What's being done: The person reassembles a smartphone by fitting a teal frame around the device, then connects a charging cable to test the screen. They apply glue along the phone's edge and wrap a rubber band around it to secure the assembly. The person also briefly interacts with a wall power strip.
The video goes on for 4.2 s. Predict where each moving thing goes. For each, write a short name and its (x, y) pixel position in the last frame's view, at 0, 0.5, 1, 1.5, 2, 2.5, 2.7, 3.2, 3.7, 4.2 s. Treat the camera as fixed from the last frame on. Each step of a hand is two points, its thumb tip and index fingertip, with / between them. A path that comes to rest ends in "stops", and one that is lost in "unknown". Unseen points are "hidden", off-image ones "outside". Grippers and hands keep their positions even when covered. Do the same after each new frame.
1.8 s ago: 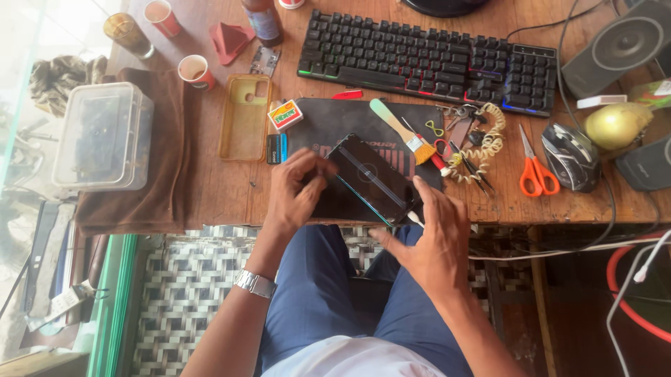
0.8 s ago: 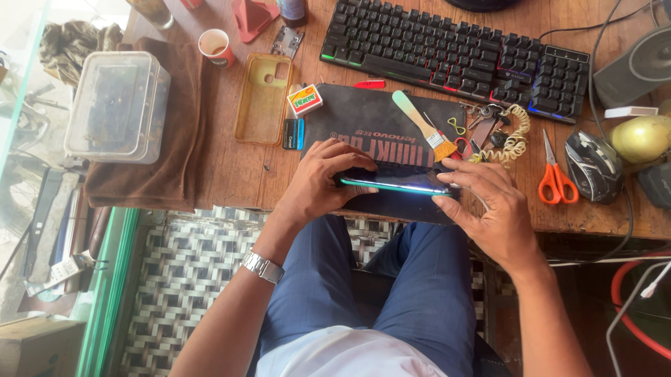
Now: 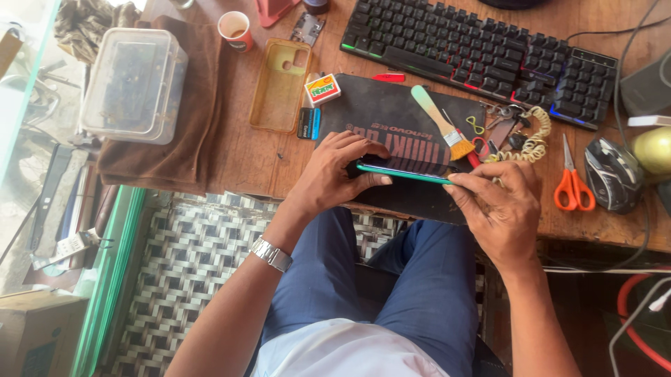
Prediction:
white charging cable: hidden hidden hidden hidden hidden hidden (491, 191) (501, 212) (512, 233) (512, 233)
left hand: (390, 185)/(383, 156) (388, 176)/(385, 158) (388, 177)/(385, 160) (387, 177)/(383, 160) (387, 178)/(384, 160) (387, 178)/(385, 159) (386, 178)/(384, 159) (389, 179)/(378, 163) (388, 177)/(381, 165) (309, 210)/(292, 203)
right hand: (447, 186)/(454, 175) (448, 184)/(455, 172) (447, 185)/(455, 173) (447, 185)/(454, 173) (446, 184)/(454, 173) (445, 185)/(455, 173) (444, 193)/(465, 162) (453, 187)/(461, 180) (451, 197)/(460, 179) (429, 250)/(432, 235)

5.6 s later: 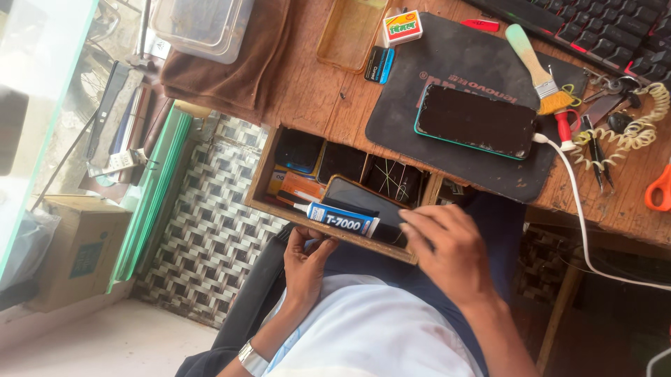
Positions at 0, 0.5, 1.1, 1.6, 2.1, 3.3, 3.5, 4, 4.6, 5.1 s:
blue and white T-7000 glue tube: (342, 220) (334, 220) (405, 240) (420, 228) (430, 226) (494, 223) (510, 228) (539, 232) (555, 227) (563, 218)
small white glue cap: (301, 207) (297, 207) (362, 213) (380, 197) (389, 188) (344, 78) (335, 56) (321, 47) stops
left hand: (333, 240)/(321, 234) (321, 238)/(306, 237) (366, 219)/(382, 209) (383, 195)/(395, 191) (399, 180)/(392, 190) (336, 71)/(337, 61) (357, 68)/(352, 41) (468, 159)/(493, 129) (478, 150)/(499, 124) (480, 145)/(500, 124)
right hand: (402, 230)/(401, 217) (354, 230)/(360, 221) (423, 259)/(417, 246) (430, 251)/(426, 222) (437, 250)/(445, 222) (500, 249)/(513, 227) (516, 254)/(529, 233) (546, 258)/(560, 239) (561, 250)/(576, 233) (567, 242)/(585, 225)

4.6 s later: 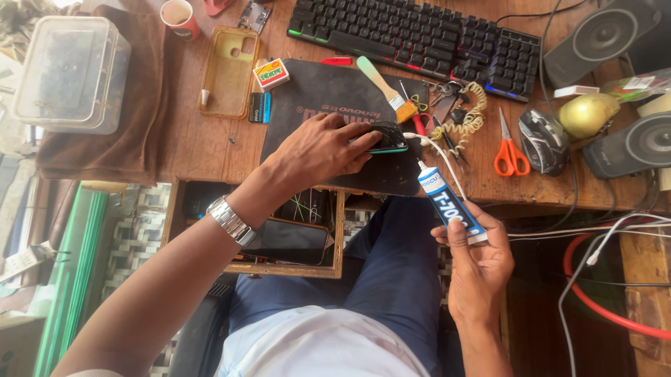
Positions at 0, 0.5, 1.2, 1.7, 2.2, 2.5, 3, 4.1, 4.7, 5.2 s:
blue and white T-7000 glue tube: (450, 205) (450, 195) (447, 185) (458, 182) (449, 172) (443, 173) (436, 173) (442, 178) (428, 178) (434, 179)
left hand: (369, 156)/(377, 130) (367, 151)/(377, 130) (370, 148)/(378, 135) (379, 145)/(399, 125) (379, 148)/(397, 129) (379, 150)/(393, 134) stops
right hand: (453, 222)/(461, 205) (453, 213)/(464, 196) (451, 204)/(471, 191) (464, 202)/(484, 189) (458, 190)/(475, 178) (453, 190)/(471, 176) (449, 187)/(465, 177) (450, 191)/(470, 180) (440, 192)/(457, 182) (445, 190)/(460, 183)

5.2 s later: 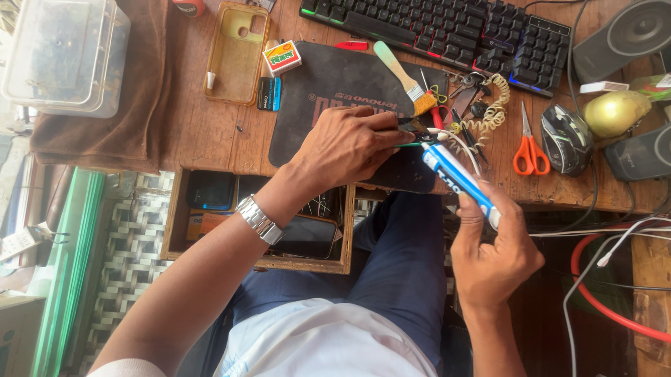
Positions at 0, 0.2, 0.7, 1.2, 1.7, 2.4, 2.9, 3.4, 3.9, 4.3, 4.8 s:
black smartphone with teal frame: (388, 134) (388, 134) (387, 135) (387, 135) (387, 134) (380, 138) (372, 139) stops
white charging cable: (475, 165) (475, 165) (475, 165) (475, 165) (475, 165) (475, 165) (475, 165) (475, 165) (475, 165) (475, 165) (446, 147)
blue and white T-7000 glue tube: (460, 183) (456, 182) (448, 183) (437, 184) (450, 184) (518, 193) (461, 127) (335, 75) stops
yellow rubber band: (438, 93) (438, 93) (438, 93) (438, 93) (438, 93) (438, 93) (438, 93) (438, 93) (442, 92) (469, 69) hidden
left hand: (396, 150)/(408, 133) (397, 149)/(408, 133) (395, 151)/(407, 134) (393, 154)/(401, 137) (393, 152)/(401, 136) (388, 162)/(400, 147) (381, 177)/(388, 155) (330, 140)/(328, 118) (338, 149)/(333, 125) (362, 170)/(357, 116) (359, 181)/(349, 95)
right hand: (465, 192)/(482, 185) (460, 194)/(480, 183) (453, 194)/(472, 184) (443, 196)/(461, 184) (458, 196)/(476, 188) (498, 203)/(528, 177) (437, 147)/(460, 109) (328, 78)/(347, 58) (451, 94)/(455, 84) (471, 70)/(473, 75) (447, 144)/(447, 132)

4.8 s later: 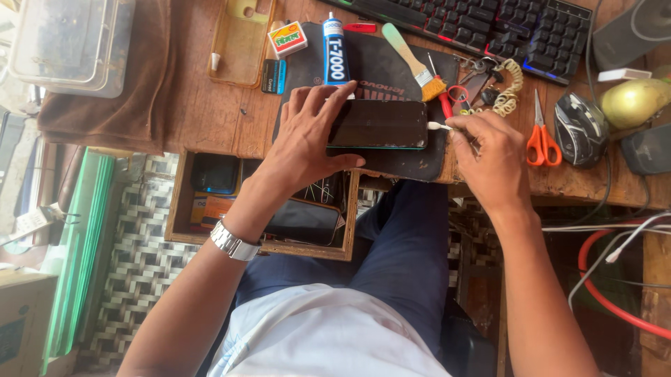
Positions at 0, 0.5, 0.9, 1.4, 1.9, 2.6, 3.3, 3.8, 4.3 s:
black smartphone with teal frame: (377, 125) (378, 125) (380, 125) (376, 128) (389, 149) (379, 264) (389, 215) (370, 174) (373, 175)
white charging cable: (445, 127) (496, 200) (501, 195) (492, 188) (468, 140) (482, 184) stops
yellow rubber band: hidden hidden hidden hidden (470, 154) (407, 228) hidden hidden hidden
left hand: (361, 166)/(353, 78) (396, 170)/(400, 85) (394, 156)/(393, 82) (385, 149)/(396, 92) (400, 150)/(401, 108) (390, 270)/(402, 215) (390, 208)/(393, 195) (376, 166)/(380, 149) (381, 171)/(384, 154)
right hand: (451, 130)/(451, 118) (431, 132)/(430, 117) (431, 133)/(431, 120) (452, 124)/(450, 105) (469, 154)/(474, 142) (418, 237)/(431, 215) outside outside (667, 104)/outside

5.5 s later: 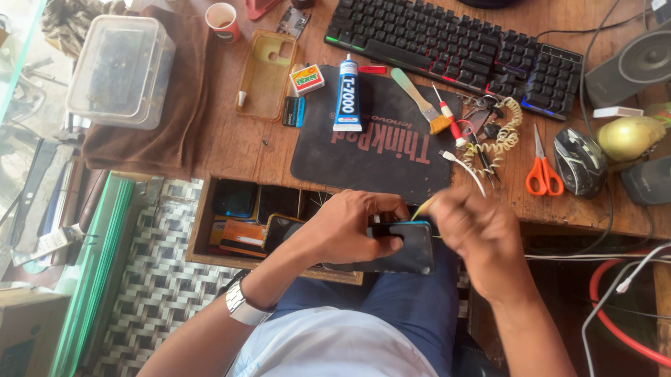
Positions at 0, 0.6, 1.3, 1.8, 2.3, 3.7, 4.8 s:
black smartphone with teal frame: (380, 246) (356, 215) (352, 193) (378, 244) (377, 235) (373, 222) (379, 220)
yellow rubber band: (424, 208) (417, 254) (428, 229) (411, 245) (403, 246) (431, 235) (408, 205)
left hand: (394, 244)/(399, 223) (365, 186)/(366, 182) (350, 173)/(349, 152) (390, 260)/(407, 241) (387, 234)/(395, 204) (370, 206)/(365, 176) (391, 209)/(397, 171)
right hand: (438, 208)/(428, 209) (453, 327)/(423, 308) (532, 237)/(471, 208) (402, 275)/(405, 216) (398, 286)/(418, 260) (511, 262)/(453, 208) (447, 229)/(442, 207)

